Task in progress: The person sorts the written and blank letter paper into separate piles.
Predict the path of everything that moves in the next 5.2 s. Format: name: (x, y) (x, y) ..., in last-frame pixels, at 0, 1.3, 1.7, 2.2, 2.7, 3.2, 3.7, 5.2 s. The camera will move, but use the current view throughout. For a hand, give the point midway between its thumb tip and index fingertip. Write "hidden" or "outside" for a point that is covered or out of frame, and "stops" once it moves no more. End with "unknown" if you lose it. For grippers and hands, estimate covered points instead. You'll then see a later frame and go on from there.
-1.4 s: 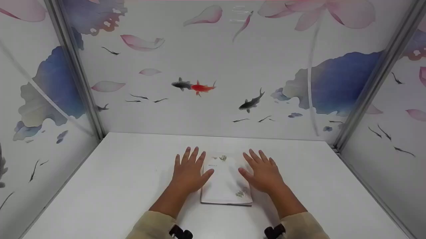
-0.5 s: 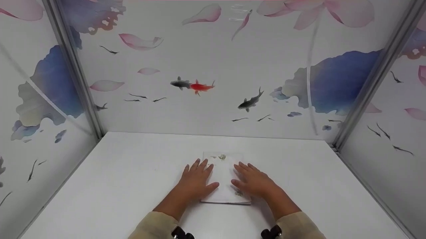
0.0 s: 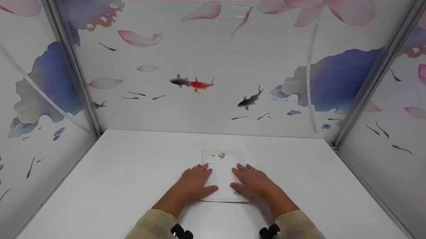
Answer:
written floral letter sheet: (224, 176) (224, 174) (223, 174) (223, 174) (223, 173) (223, 172) (222, 173) (177, 168)
right hand: (234, 177) (238, 178) (239, 179) (240, 180) (240, 179) (241, 171) (246, 170) (203, 167)

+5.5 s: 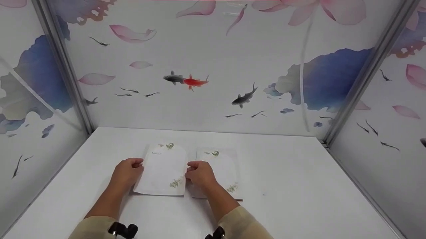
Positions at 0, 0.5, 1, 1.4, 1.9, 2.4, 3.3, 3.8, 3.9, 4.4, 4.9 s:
left hand: (147, 164) (143, 167) (154, 158) (182, 156) (204, 155) (212, 164) (213, 180) (210, 175) (209, 175) (208, 172) (208, 169)
right hand: (190, 169) (189, 170) (191, 164) (214, 161) (237, 161) (234, 166) (231, 180) (232, 177) (234, 176) stops

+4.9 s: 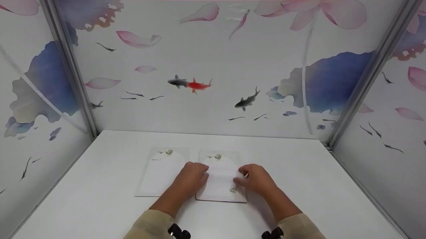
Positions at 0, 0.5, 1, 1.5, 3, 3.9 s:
blank floral letter sheet: (221, 175) (221, 175) (222, 173) (235, 170) (277, 179) (276, 180)
left hand: (212, 171) (203, 167) (205, 164) (216, 162) (256, 173) (254, 169)
right hand: (239, 176) (245, 172) (247, 168) (259, 167) (302, 178) (297, 168)

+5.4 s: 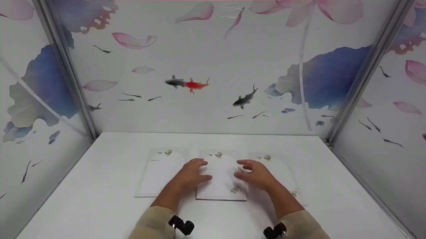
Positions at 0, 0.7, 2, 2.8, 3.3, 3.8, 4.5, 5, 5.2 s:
blank floral letter sheet: (221, 175) (221, 175) (221, 173) (220, 174) (221, 172) (222, 171) (242, 173) (268, 178) (274, 181)
left hand: (213, 170) (214, 180) (210, 173) (210, 168) (204, 161) (205, 162) (222, 160) (245, 166) (253, 169)
right hand: (238, 168) (234, 183) (238, 176) (240, 173) (245, 164) (246, 165) (265, 164) (290, 170) (298, 172)

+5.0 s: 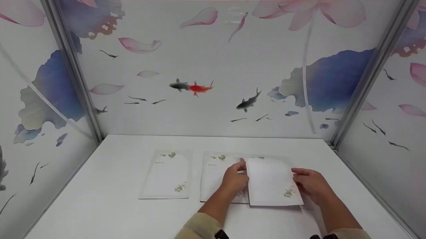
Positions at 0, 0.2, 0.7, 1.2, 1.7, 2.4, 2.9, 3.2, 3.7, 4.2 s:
left hand: (249, 169) (256, 172) (261, 174) (261, 175) (262, 172) (251, 165) (229, 159) (210, 158) (210, 163) (218, 177)
right hand: (295, 173) (302, 175) (307, 176) (311, 176) (309, 172) (285, 166) (260, 161) (251, 160) (246, 165) (239, 179)

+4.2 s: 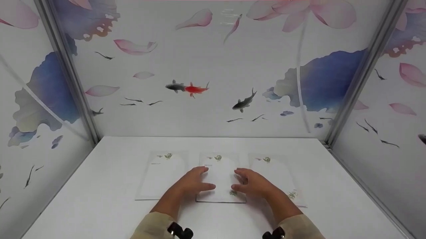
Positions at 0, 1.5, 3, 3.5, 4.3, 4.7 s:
written floral letter sheet: (221, 177) (221, 175) (220, 171) (218, 169) (187, 167) (173, 170)
left hand: (215, 177) (214, 183) (204, 168) (200, 166) (170, 164) (155, 168)
right hand: (235, 178) (236, 185) (243, 173) (242, 171) (214, 169) (199, 172)

